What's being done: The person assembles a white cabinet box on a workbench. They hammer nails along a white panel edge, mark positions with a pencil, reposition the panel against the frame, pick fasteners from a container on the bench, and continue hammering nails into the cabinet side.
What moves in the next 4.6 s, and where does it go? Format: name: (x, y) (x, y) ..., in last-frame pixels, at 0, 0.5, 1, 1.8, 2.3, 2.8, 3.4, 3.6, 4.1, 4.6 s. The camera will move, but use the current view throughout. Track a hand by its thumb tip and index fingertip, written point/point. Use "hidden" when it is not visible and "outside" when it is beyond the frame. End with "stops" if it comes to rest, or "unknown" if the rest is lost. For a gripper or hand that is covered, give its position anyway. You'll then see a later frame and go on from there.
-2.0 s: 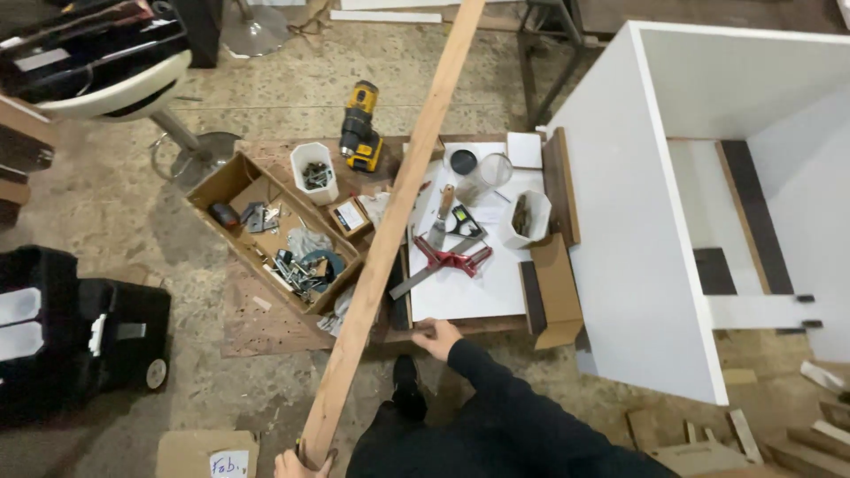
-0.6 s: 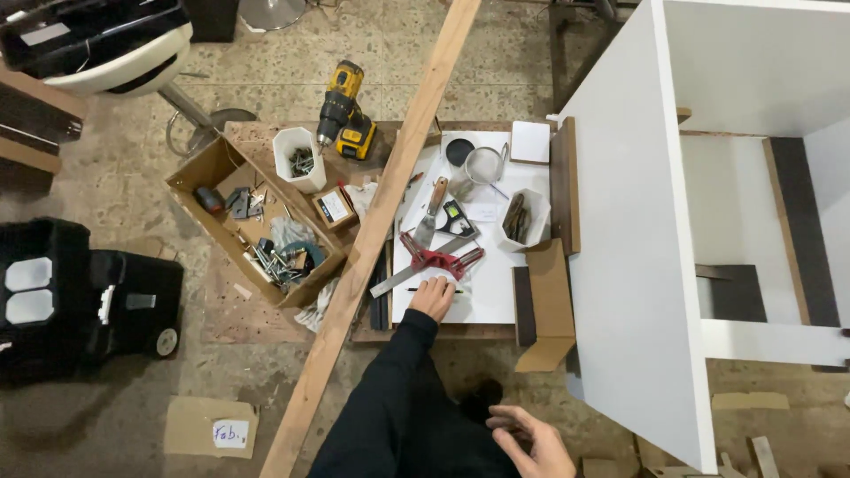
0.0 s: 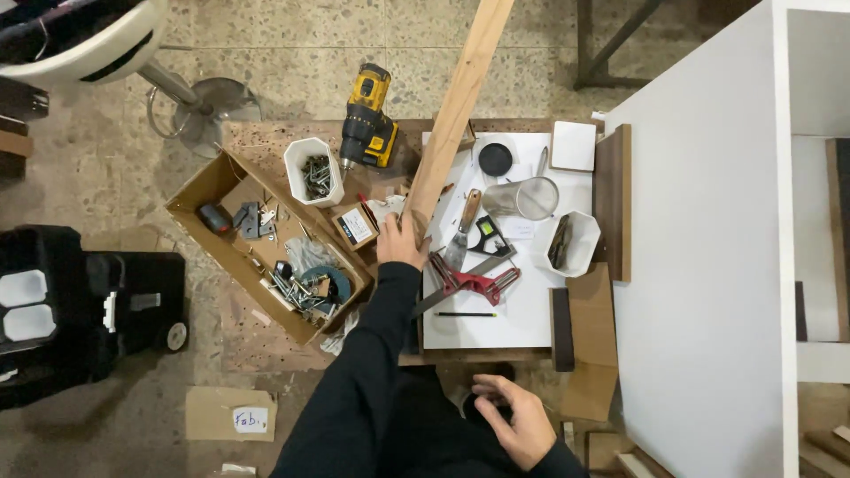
clear plastic screw jar: (526, 198) (526, 198) (526, 198) (526, 198) (526, 198) (522, 205) (562, 349) (564, 347) (556, 347) (563, 323)
left hand: (426, 240)/(408, 216) (442, 231)/(435, 216) (452, 224)/(450, 221) (464, 204)/(455, 198) (457, 225)/(460, 227) (454, 288)/(450, 300) (479, 254)/(515, 244) (481, 238)/(540, 231) (441, 242)/(536, 230) (457, 243)/(538, 237)
right hand: (481, 401)/(480, 377) (489, 381)/(491, 359) (507, 385)/(510, 362) (515, 379)/(519, 357) (521, 357)/(531, 332) (504, 218)/(562, 180) (530, 355)/(599, 308) (529, 359)/(585, 298) (533, 379)/(540, 281) (541, 365)/(538, 272)

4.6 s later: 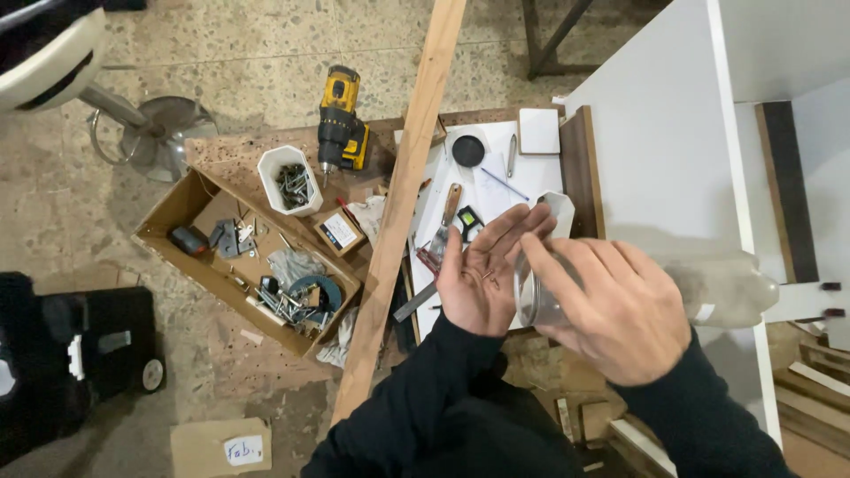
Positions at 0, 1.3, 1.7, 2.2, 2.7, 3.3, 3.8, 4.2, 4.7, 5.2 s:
clear plastic screw jar: (558, 285) (555, 284) (534, 293) (526, 298) (523, 322) (540, 316) (548, 299) (550, 299) (557, 295) (557, 295)
yellow and black cordless drill: (340, 119) (340, 119) (340, 119) (340, 119) (340, 119) (340, 119) (340, 119) (336, 116) (339, 130) (605, 314)
handful of small brass screws: hidden (495, 282) (488, 285) (478, 275) hidden hidden hidden hidden hidden hidden
left hand: (450, 226)/(525, 210) (456, 233)/(520, 211) (448, 232)/(521, 220) (436, 232)/(502, 221) (438, 186)/(441, 209) (472, 128)/(469, 131) (463, 121)/(467, 139) (380, 119)/(348, 134) (367, 146)/(326, 142) (628, 456)/(613, 390)
right hand: (544, 326)/(534, 237) (532, 317)/(541, 234) (511, 322)/(527, 244) (496, 330)/(529, 252) (507, 339)/(546, 297) (520, 332)/(563, 297) (531, 315)/(571, 286) (537, 313)/(577, 285) (582, 389)/(620, 363) outside

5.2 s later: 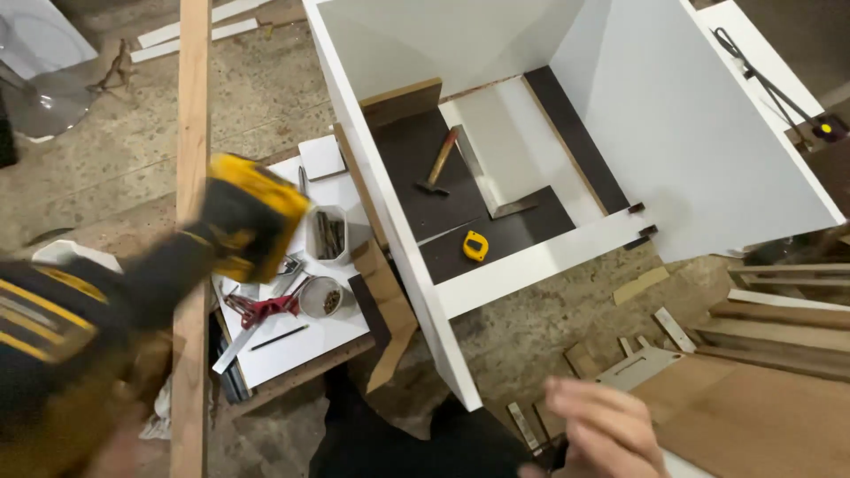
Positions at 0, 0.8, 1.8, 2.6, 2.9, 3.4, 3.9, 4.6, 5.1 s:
yellow and black cordless drill: (120, 299) (637, 286) (577, 144) stops
left hand: (148, 425)/(144, 367) (544, 277)/(541, 299) (531, 227)/(527, 218) (509, 390)/(495, 390) (512, 389)/(504, 393) (522, 369)/(512, 371) (560, 344)/(542, 339) (557, 381)/(541, 381) (346, 420)/(329, 427)
right hand: (538, 462)/(569, 419) (631, 316)/(617, 306) (562, 169)/(563, 158) (594, 269)/(585, 257) (610, 285)/(598, 275) (625, 286)/(610, 276) (697, 312)/(695, 289) (652, 277)/(680, 264) (577, 231)/(600, 227)

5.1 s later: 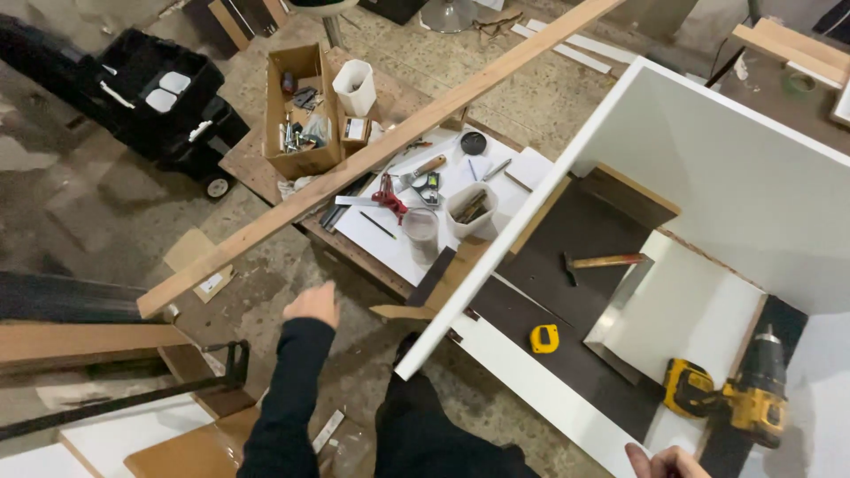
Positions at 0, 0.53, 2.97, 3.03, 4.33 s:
wooden-handled hammer: (598, 262) (598, 262) (598, 262) (598, 262) (586, 387)
steel center punch: (497, 170) (497, 170) (503, 178) (508, 165) (527, 358)
left hand: (342, 303)/(331, 293) (382, 213)/(381, 208) (501, 171)/(500, 167) (503, 155)/(505, 151) (540, 378)/(551, 359)
right hand: (635, 441)/(658, 467) (555, 427)/(565, 445) unknown

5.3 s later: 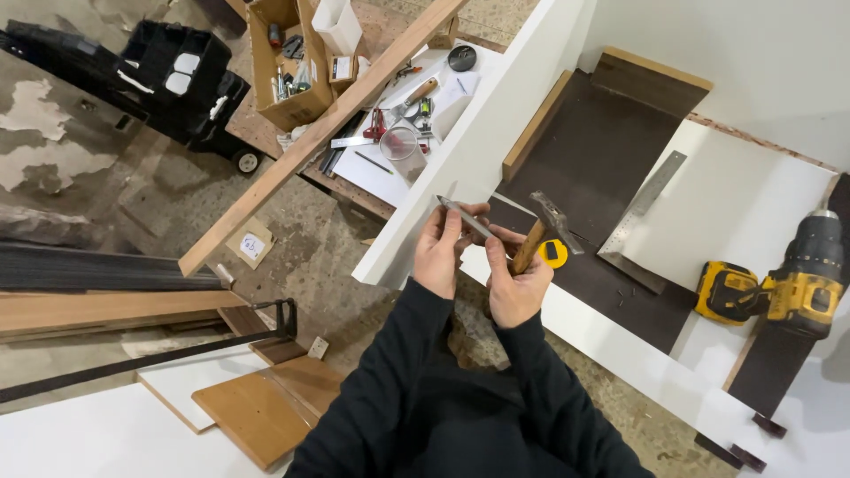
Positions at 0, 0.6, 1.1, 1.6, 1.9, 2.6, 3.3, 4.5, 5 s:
left hand: (452, 211)/(468, 209) (442, 207)/(458, 208) (441, 206)/(456, 208) (441, 206)/(456, 207) (442, 257)/(438, 256) (450, 223)/(457, 210) (449, 224)/(455, 214) (448, 227)/(474, 187) (448, 226)/(471, 196)

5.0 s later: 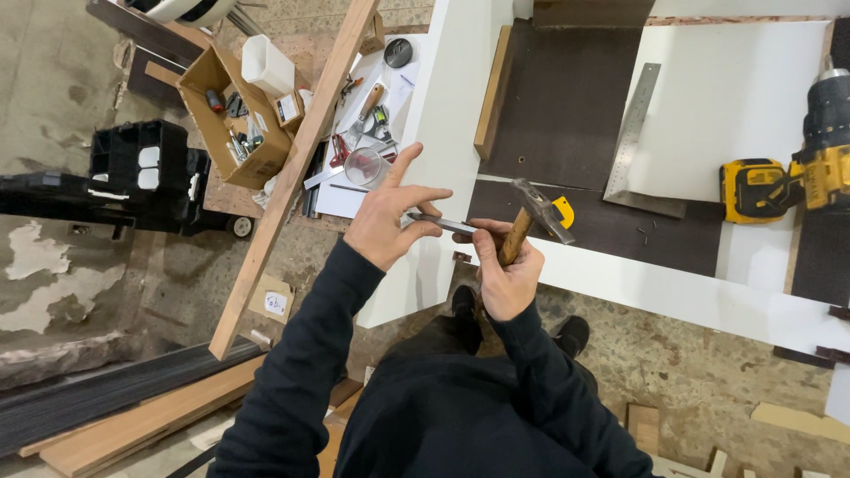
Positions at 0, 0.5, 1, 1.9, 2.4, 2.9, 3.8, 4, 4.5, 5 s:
wooden-handled hammer: (514, 240) (513, 242) (525, 300) (506, 258) (519, 234) (510, 212) (509, 204) stops
steel center punch: (445, 223) (444, 226) (450, 227) (451, 230) (463, 201) (455, 180) stops
left hand: (436, 235)/(447, 197) (435, 235)/(441, 222) (434, 231)/(438, 222) (437, 238)/(443, 225) (390, 185)/(413, 150) (430, 188)/(439, 155) (432, 185)/(437, 165) (432, 184)/(436, 166) (432, 184)/(436, 166) (448, 187)/(452, 169)
right hand: (480, 232)/(473, 226) (481, 234)/(473, 227) (539, 286)/(500, 304) (483, 242)/(475, 233) (496, 211)/(488, 207) (485, 186)/(479, 183) (483, 183)/(476, 180) stops

